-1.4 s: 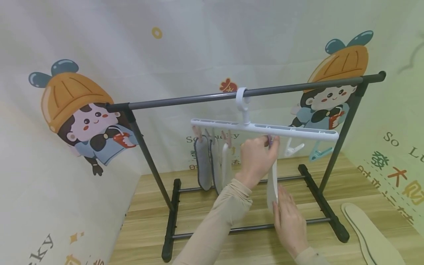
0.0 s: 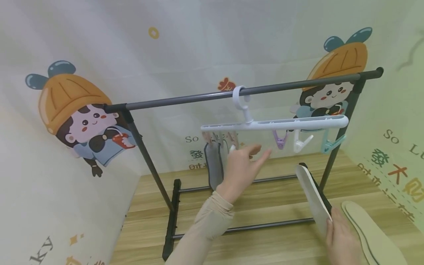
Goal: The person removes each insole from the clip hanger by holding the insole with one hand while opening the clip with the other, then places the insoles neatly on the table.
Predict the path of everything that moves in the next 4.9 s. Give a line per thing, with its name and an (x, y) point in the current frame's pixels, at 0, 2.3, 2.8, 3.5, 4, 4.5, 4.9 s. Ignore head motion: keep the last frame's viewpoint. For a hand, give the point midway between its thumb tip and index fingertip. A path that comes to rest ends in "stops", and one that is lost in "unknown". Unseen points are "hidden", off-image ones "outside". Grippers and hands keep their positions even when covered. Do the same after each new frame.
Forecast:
white insole: (313, 197) (367, 228) (372, 231) stops
white insole: (232, 149) (232, 149) (232, 149) (232, 149) (232, 149) (237, 171) (240, 176)
left hand: (258, 148) (228, 196) (226, 194) (228, 190) (231, 189) (235, 179) (234, 168)
right hand: (317, 207) (368, 227) (318, 203) (259, 181) (238, 180) (238, 185) (239, 186)

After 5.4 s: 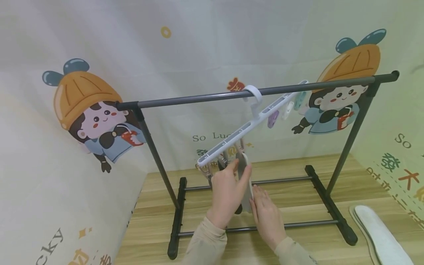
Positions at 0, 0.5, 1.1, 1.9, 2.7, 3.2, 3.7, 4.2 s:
white insole: (248, 184) (248, 185) (248, 184) (246, 186) (251, 186) (256, 190) (272, 193) (281, 193)
left hand: (238, 160) (238, 153) (237, 148) (236, 146) (235, 144) (234, 144) (236, 146) (237, 146)
right hand: (244, 190) (244, 190) (244, 189) (243, 192) (249, 192) (259, 197) (274, 202) (282, 202)

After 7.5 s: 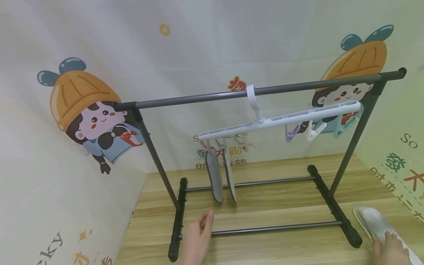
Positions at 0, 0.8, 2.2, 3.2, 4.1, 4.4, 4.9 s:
dark gray insole: (229, 175) (229, 175) (229, 175) (229, 176) (239, 192) (240, 195) (242, 198)
left hand: (208, 205) (205, 199) (201, 199) (210, 191) (226, 164) (226, 162) (226, 159)

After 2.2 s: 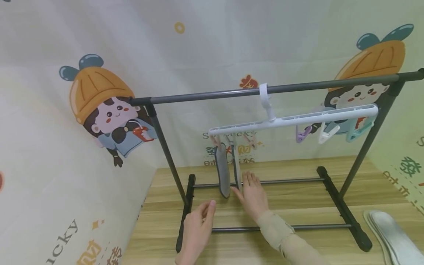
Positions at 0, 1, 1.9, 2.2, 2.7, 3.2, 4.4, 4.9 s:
dark gray insole: (237, 168) (239, 173) (248, 189) (249, 192) (251, 195) (252, 196) (260, 201) (284, 208)
white clip hanger: (278, 122) (278, 122) (278, 122) (274, 117) (277, 118) (278, 118) (274, 117) (269, 121)
left hand: (209, 195) (218, 187) (235, 161) (235, 160) (236, 156) (237, 154) (233, 155) (233, 156)
right hand: (231, 177) (236, 180) (244, 192) (245, 196) (247, 198) (249, 199) (263, 211) (281, 212)

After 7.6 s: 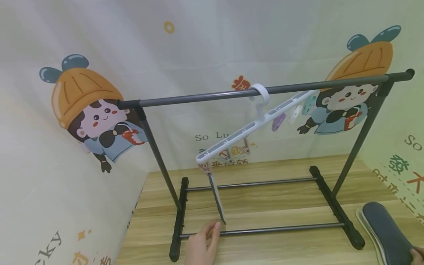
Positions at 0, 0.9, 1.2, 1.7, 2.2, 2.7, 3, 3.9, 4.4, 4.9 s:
dark gray insole: hidden (385, 226) (392, 235) stops
dark gray insole: (217, 197) (217, 197) (217, 197) (217, 197) (217, 197) (217, 197) (219, 206) (223, 211) (224, 213) (230, 215)
left hand: (214, 216) (206, 212) (200, 207) (197, 192) (194, 183) (199, 175) (207, 168) (209, 162) stops

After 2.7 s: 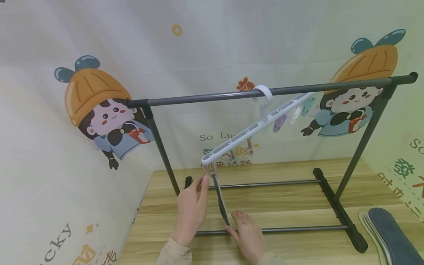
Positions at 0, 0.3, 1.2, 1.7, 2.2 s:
dark gray insole: (221, 200) (222, 203) (226, 208) (227, 210) (232, 211)
left hand: (203, 173) (211, 167) (212, 161) stops
right hand: (222, 213) (222, 211) (228, 219) (232, 221) (237, 222)

